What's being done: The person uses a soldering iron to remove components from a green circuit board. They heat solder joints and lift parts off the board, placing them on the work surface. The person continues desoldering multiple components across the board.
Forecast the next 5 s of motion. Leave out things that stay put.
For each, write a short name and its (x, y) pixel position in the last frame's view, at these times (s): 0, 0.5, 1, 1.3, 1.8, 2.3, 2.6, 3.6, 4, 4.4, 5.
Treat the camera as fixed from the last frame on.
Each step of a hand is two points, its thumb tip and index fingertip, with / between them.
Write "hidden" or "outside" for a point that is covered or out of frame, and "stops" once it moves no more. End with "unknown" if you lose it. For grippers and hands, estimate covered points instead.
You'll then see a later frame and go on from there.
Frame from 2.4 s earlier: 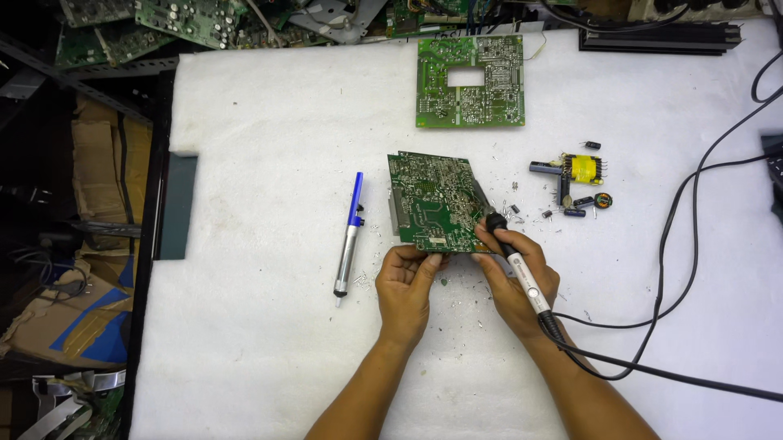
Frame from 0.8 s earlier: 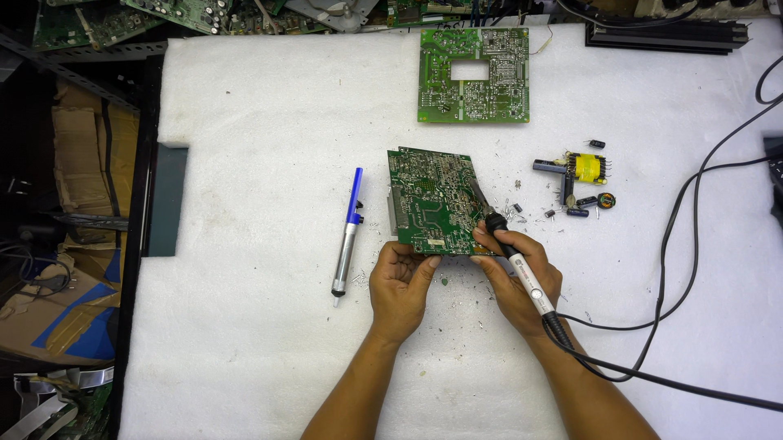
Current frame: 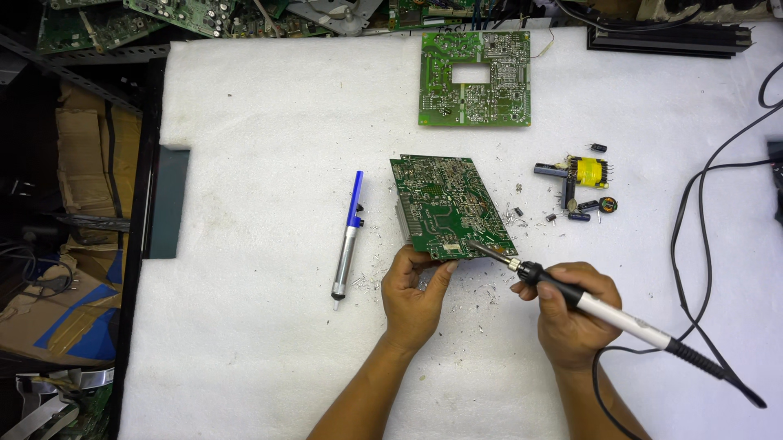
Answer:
dark green circuit board with heatsink: (450, 207) (452, 208) (453, 209) (453, 209) (454, 209) (453, 210) (454, 212) (465, 213) (473, 213) stops
soldering iron: (587, 303) (580, 307) (578, 310) (573, 319) (572, 321) (590, 290) (597, 281) (614, 315) (615, 323) (614, 322) (612, 313)
left hand: (452, 265)/(436, 264) (455, 265)/(439, 265) (456, 265)/(441, 266) (458, 265)/(446, 264) (460, 265)/(447, 266) (461, 267)/(447, 260) (462, 268)/(450, 260) (474, 273)/(461, 271) (483, 273)/(474, 276) (486, 274)/(478, 274) (490, 273)/(482, 275)
right hand: (545, 285)/(562, 278) (538, 289)/(551, 281) (534, 290)/(545, 280) (530, 296)/(539, 287) (530, 296)/(541, 289) (549, 272)/(558, 266) (564, 261)/(564, 264) (577, 285)/(588, 289) (578, 292)/(587, 297) (577, 292)/(586, 296) (572, 286)/(581, 288)

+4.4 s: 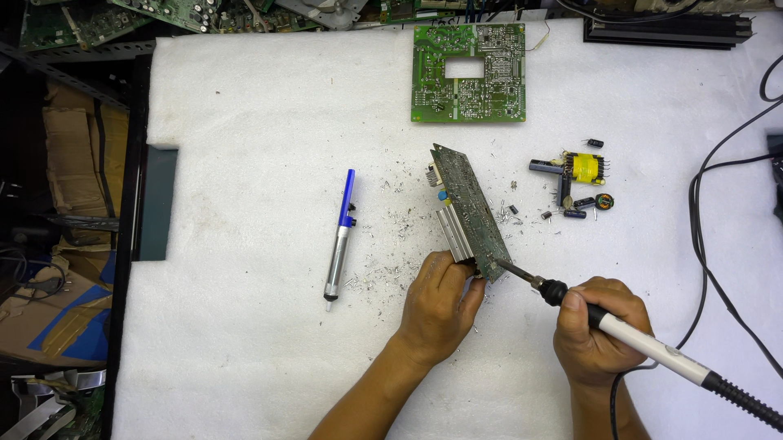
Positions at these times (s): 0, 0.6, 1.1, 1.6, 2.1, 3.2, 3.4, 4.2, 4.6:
dark green circuit board with heatsink: (469, 211) (472, 213) (471, 213) (470, 206) (457, 203) (428, 207) stops
soldering iron: (609, 323) (607, 314) (601, 308) (593, 281) (535, 278) (479, 278) (551, 257) (566, 234) (527, 255)
small black coil component: hidden (479, 269) (477, 270) (470, 262) hidden (339, 239) (381, 241) (425, 208) (425, 207)
left hand: (479, 274)/(471, 275) (484, 273)/(475, 276) (480, 273)/(472, 277) (473, 271)/(462, 270) (466, 268)/(452, 266) (346, 248)/(345, 241) (389, 254)/(378, 247) (431, 224)/(418, 206) (430, 217)/(421, 204)
right hand: (572, 292)/(581, 296) (567, 286)/(575, 288) (559, 278)/(567, 285) (548, 267)/(563, 251) (497, 263)/(512, 249) (444, 268)/(453, 249) (527, 235)/(529, 220) (556, 221)/(540, 210) (505, 251)/(504, 230)

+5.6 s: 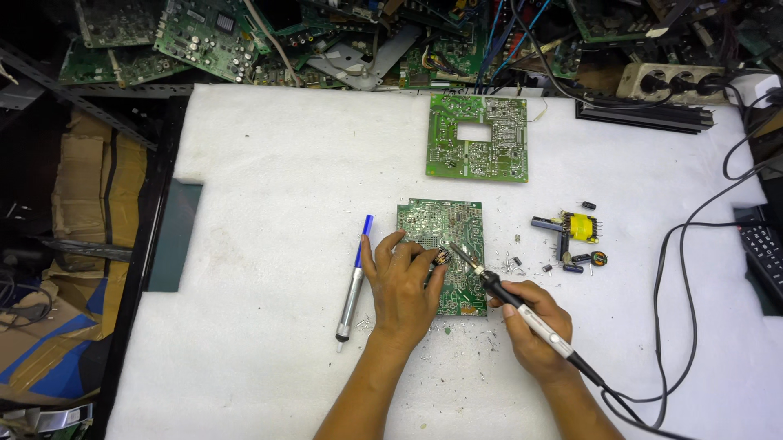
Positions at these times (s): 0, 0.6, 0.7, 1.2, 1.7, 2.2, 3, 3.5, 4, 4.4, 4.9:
soldering iron: (526, 312) (518, 311) (519, 314) (531, 307) (523, 320) (515, 322) (511, 319) (513, 325) (524, 322) (510, 320) (506, 318)
left hand: (444, 263)/(437, 250) (443, 264)/(437, 251) (444, 263)/(437, 250) (442, 265)/(436, 261) (438, 269)/(436, 256) (442, 268)/(444, 265) (442, 266)/(437, 263) (440, 265)/(437, 260) (427, 261)/(427, 260) (433, 262)/(429, 250) (437, 262)/(424, 249)
right hand: (507, 306)/(505, 286) (503, 306)/(501, 286) (501, 309)/(499, 287) (512, 303)/(513, 281) (504, 313)/(508, 291) (496, 314)/(499, 294) (493, 311)/(495, 292) (496, 316)/(498, 297) (506, 313)/(509, 294) (491, 313)/(493, 294) (490, 311)/(491, 292)

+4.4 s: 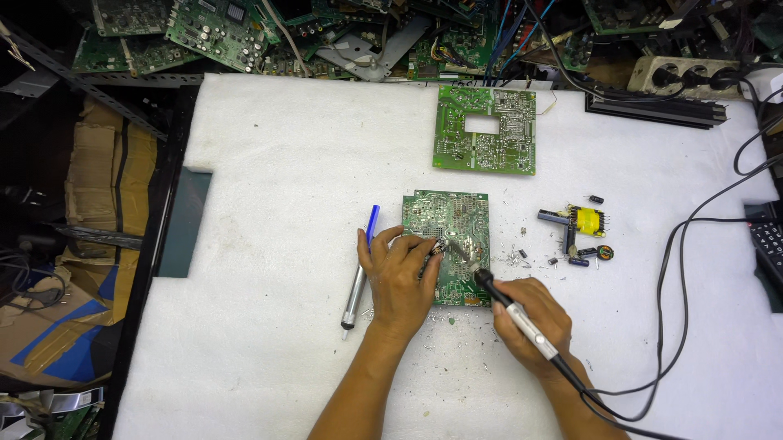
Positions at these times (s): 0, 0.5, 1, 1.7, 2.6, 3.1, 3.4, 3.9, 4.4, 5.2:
soldering iron: (515, 310) (511, 308) (519, 316) (652, 303) (614, 288) (597, 274) (594, 272) (594, 275) (585, 279) (573, 279)
blue and silver desoldering pump: (361, 270) (361, 270) (361, 270) (361, 270) (361, 270) (361, 270) (361, 270) (352, 266) (369, 244) (415, 295)
small black coil component: (439, 246) (435, 245) (437, 244) (549, 233) (554, 237) stops
left hand: (439, 252)/(435, 241) (443, 252)/(431, 239) (438, 251)/(431, 238) (549, 244)/(549, 211) (398, 259)/(370, 220) (378, 282)/(380, 253) (433, 277)/(442, 242) (355, 262)/(348, 241) (347, 222)/(355, 206) (417, 304)/(423, 274)
right hand: (496, 303)/(499, 285) (495, 301)/(496, 283) (500, 305)/(505, 288) (640, 286)/(656, 267) (599, 269)/(610, 253) (580, 259)/(576, 249) (578, 256)/(574, 248) (576, 257)/(570, 249) (572, 264)/(549, 262) (557, 264)/(543, 267)

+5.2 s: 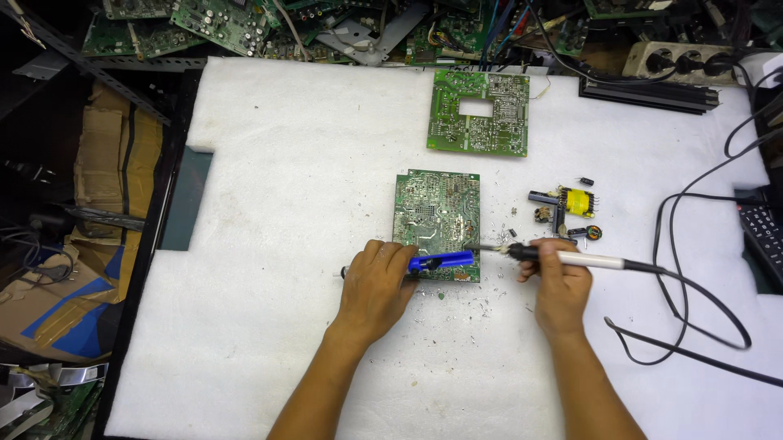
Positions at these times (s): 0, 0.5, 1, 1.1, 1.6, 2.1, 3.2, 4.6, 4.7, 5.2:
dark green circuit board with heatsink: (437, 225) (442, 184) (431, 135) (430, 135) (434, 159) (432, 231) (426, 232) (441, 215) stops
soldering iron: (563, 257) (633, 258) (632, 257) (631, 256) (629, 258) (628, 260) (546, 230) (562, 267) (564, 270) (574, 260)
blue and silver desoldering pump: (405, 265) (412, 212) (389, 119) (386, 120) (386, 170) (403, 302) (374, 254) (344, 208) (340, 200) (356, 198)
left hand: (409, 279)/(415, 248) (401, 194)/(404, 186) (391, 118)/(386, 113) (390, 118)/(385, 116) (390, 162)/(389, 144) (400, 278)/(399, 282) (365, 266)/(357, 244) (327, 213)/(364, 198) (321, 212)/(359, 198) (332, 218)/(374, 211)
right hand: (548, 242)/(534, 245) (629, 238)/(611, 232) (627, 234)/(608, 233) (626, 235)/(608, 234) (623, 236)/(605, 234) (621, 237)/(602, 232) (532, 224)/(527, 202) (550, 250)/(539, 252) (556, 257)/(543, 252) (563, 252)/(544, 250)

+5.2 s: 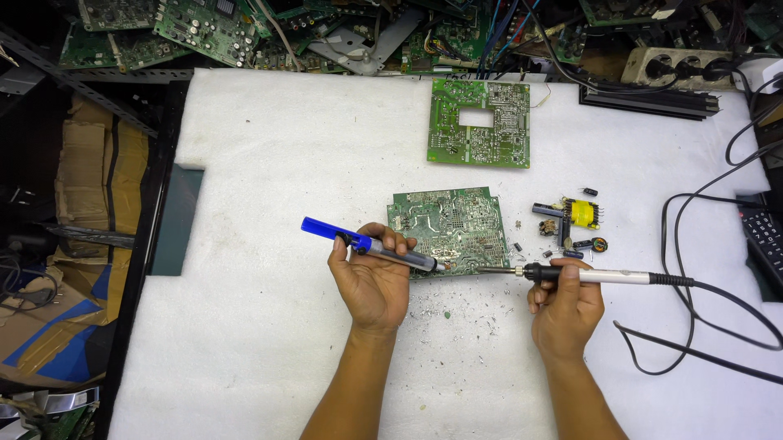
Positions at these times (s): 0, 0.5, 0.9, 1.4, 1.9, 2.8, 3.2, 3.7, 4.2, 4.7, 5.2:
soldering iron: (582, 275) (567, 280) (565, 281) (556, 282) (549, 288) (544, 303) (543, 305) stops
blue and silver desoldering pump: (373, 247) (378, 249) (386, 251) (393, 251) (396, 252) stops
left hand: (333, 239)/(377, 231) (338, 242)/(381, 238) (348, 243)/(390, 242) (358, 242)/(399, 243) (361, 243)/(403, 245) (380, 246)/(406, 242) (397, 248)/(410, 240) (402, 251)/(413, 242) stops
right hand: (570, 266)/(551, 265) (553, 271)/(538, 271) (551, 272)/(536, 272) (539, 274)/(529, 275) (531, 274)/(527, 277) (519, 289)/(516, 291) (518, 292)/(514, 293) (517, 293)/(514, 293) (517, 295)/(512, 295) stops

